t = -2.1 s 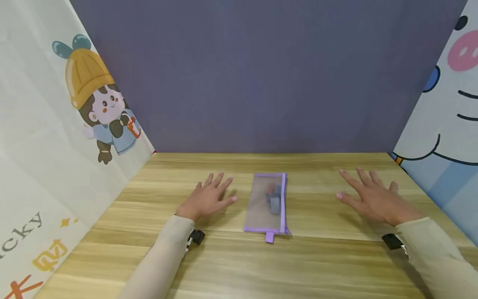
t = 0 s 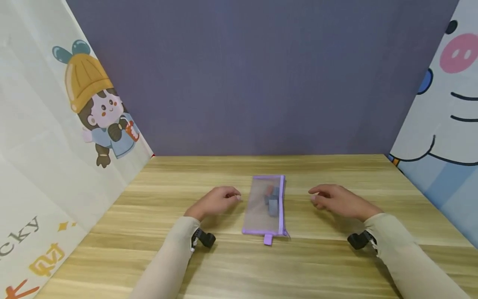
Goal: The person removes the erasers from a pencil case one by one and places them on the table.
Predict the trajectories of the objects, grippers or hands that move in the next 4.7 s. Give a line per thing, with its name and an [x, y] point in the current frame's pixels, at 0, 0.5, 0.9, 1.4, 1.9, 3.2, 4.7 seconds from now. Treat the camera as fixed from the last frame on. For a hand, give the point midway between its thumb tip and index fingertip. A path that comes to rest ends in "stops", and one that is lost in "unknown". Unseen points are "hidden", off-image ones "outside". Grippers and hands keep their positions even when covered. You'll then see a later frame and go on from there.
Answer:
left hand: [242, 198] [245, 198] [248, 199] [257, 198] [265, 202] [270, 218] [272, 225]
right hand: [314, 195] [305, 193] [302, 192] [300, 194] [298, 195] [295, 207] [292, 236]

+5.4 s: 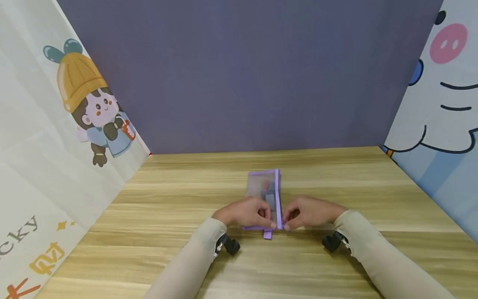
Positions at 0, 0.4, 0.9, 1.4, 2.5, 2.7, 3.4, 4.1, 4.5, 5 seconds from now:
right hand: [287, 231] [288, 232] [287, 228] [287, 227] [284, 227] [285, 227] [285, 224] [287, 222] stops

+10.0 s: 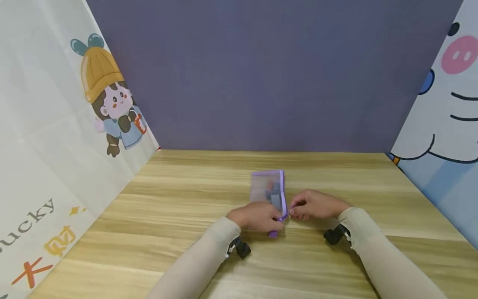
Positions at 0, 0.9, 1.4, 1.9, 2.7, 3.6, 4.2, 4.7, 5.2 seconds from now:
right hand: [293, 215] [294, 211] [294, 211] [294, 211] [294, 209] [294, 207] stops

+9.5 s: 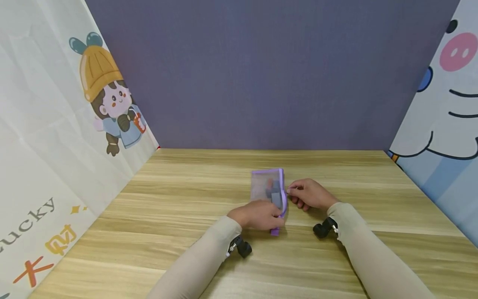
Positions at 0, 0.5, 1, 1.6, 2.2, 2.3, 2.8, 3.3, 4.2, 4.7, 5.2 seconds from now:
right hand: [291, 194] [292, 193] [291, 191] [291, 190] [291, 188] [291, 188] [291, 187] [291, 185] stops

